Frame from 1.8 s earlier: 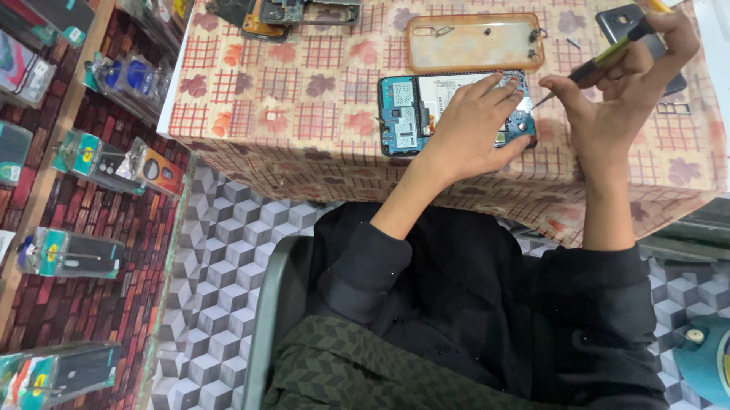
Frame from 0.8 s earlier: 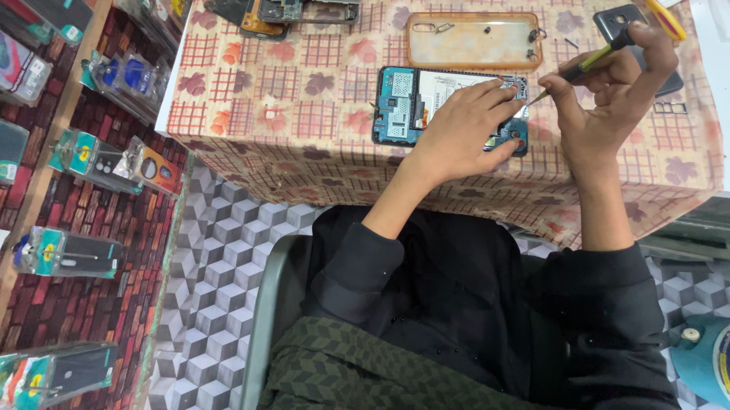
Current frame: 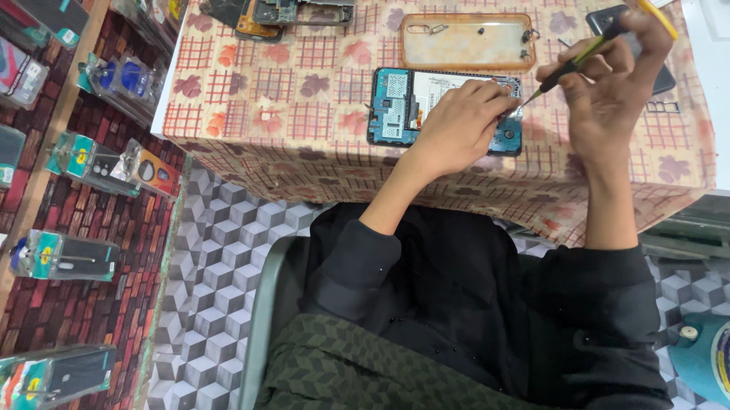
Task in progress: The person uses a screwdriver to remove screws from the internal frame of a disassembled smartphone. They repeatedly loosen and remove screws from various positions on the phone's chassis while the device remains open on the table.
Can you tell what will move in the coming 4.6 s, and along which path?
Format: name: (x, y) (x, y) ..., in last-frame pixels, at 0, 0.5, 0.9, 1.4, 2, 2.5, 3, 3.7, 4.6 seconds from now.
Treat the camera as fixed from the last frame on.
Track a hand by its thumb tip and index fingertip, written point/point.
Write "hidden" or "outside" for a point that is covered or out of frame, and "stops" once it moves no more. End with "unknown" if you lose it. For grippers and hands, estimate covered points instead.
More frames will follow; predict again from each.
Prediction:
black and green precision screwdriver: (576, 61) (577, 65) (577, 62) (578, 63) (600, 57) (611, 56) (570, 72) (569, 72) (564, 71)
left hand: (494, 125)/(514, 102) (510, 110)/(514, 107) (521, 111)/(514, 102) (519, 110)/(512, 101) (508, 100)/(508, 89) (507, 97)/(506, 84) (434, 53)/(417, 45) (451, 68)/(441, 69) (499, 126)/(500, 116)
right hand: (557, 77)/(622, 29) (549, 78)/(624, 38) (562, 82)/(638, 34) (547, 80)/(629, 34) (575, 77)/(666, 39) (584, 78)/(681, 42) (548, 85)/(617, 45) (546, 84)/(616, 44) (540, 85)/(608, 40)

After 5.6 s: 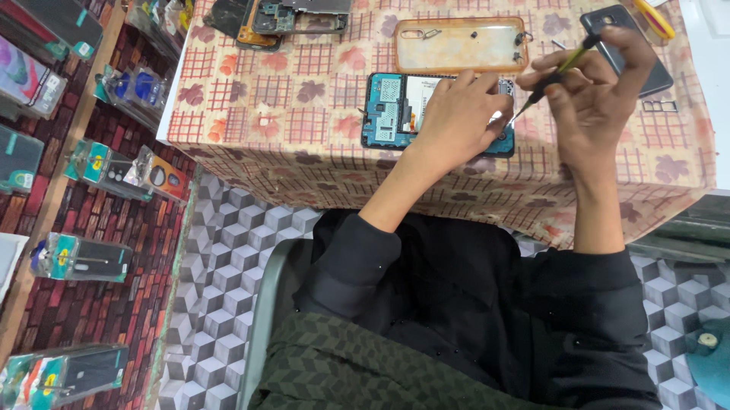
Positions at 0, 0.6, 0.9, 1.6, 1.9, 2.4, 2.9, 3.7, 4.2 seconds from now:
black and green precision screwdriver: (557, 75) (565, 70) (565, 69) (595, 63) (596, 60) (596, 59) (594, 62) (453, 45) (440, 51)
left hand: (499, 122)/(502, 114) (507, 120)/(508, 104) (503, 121)/(508, 99) (512, 119)/(508, 98) (510, 113)/(510, 95) (429, 53)/(421, 46) (371, 70)/(375, 67) (424, 139)/(424, 77) (416, 142)/(415, 49)
right hand: (549, 92)/(613, 45) (551, 84)/(620, 36) (543, 91)/(618, 36) (583, 70)/(665, 40) (580, 75)/(663, 43) (581, 77)/(666, 40) (574, 88)/(659, 41) (440, 51)/(481, 3) (435, 53)/(467, 12)

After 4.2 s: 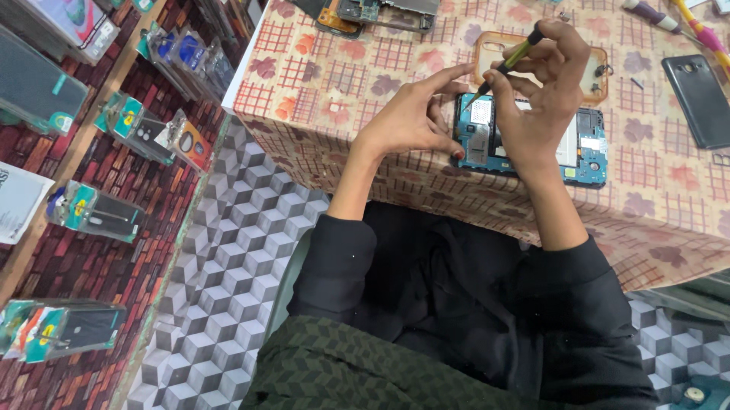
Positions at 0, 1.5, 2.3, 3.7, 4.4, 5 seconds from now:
black and green precision screwdriver: (504, 68) (499, 62) (496, 63) (551, 40) (481, 97) (480, 97)
left hand: (455, 154)/(473, 62) (450, 107)/(460, 98) (454, 110)/(450, 101) (460, 66)/(465, 61) (449, 127)/(458, 120) (453, 124)/(460, 118)
right hand: (496, 69)/(543, 35) (481, 69)/(531, 26) (495, 66)/(534, 29) (554, 39)/(642, 5) (470, 114)/(502, 69) (470, 115)/(501, 72)

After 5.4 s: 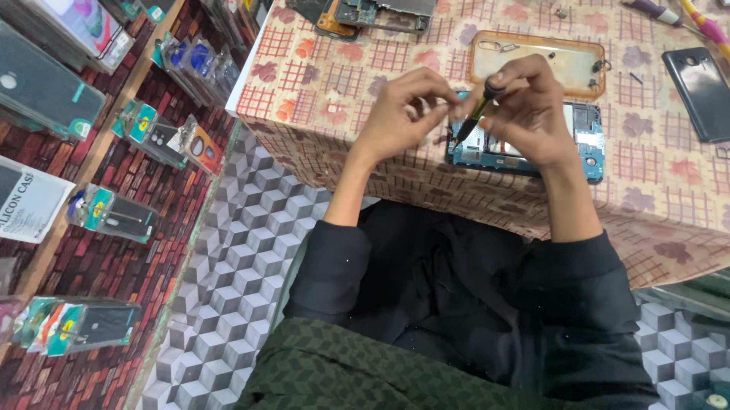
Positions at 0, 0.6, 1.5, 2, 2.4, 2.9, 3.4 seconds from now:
black and green precision screwdriver: (477, 112) (475, 106) (478, 101) (483, 93) (522, 59) (572, 40) (569, 42)
left hand: (448, 110)/(454, 105) (443, 155)/(445, 144) (448, 154)/(443, 142) (448, 149)/(442, 140) (446, 122)/(443, 119) (478, 56)/(474, 50) (475, 53)/(473, 42)
right hand: (478, 132)/(495, 88) (477, 115)/(499, 74) (473, 108)/(502, 65) (485, 103)/(512, 55) (519, 60)/(585, 11) (572, 39)/(662, 7) (568, 39)/(660, 11)

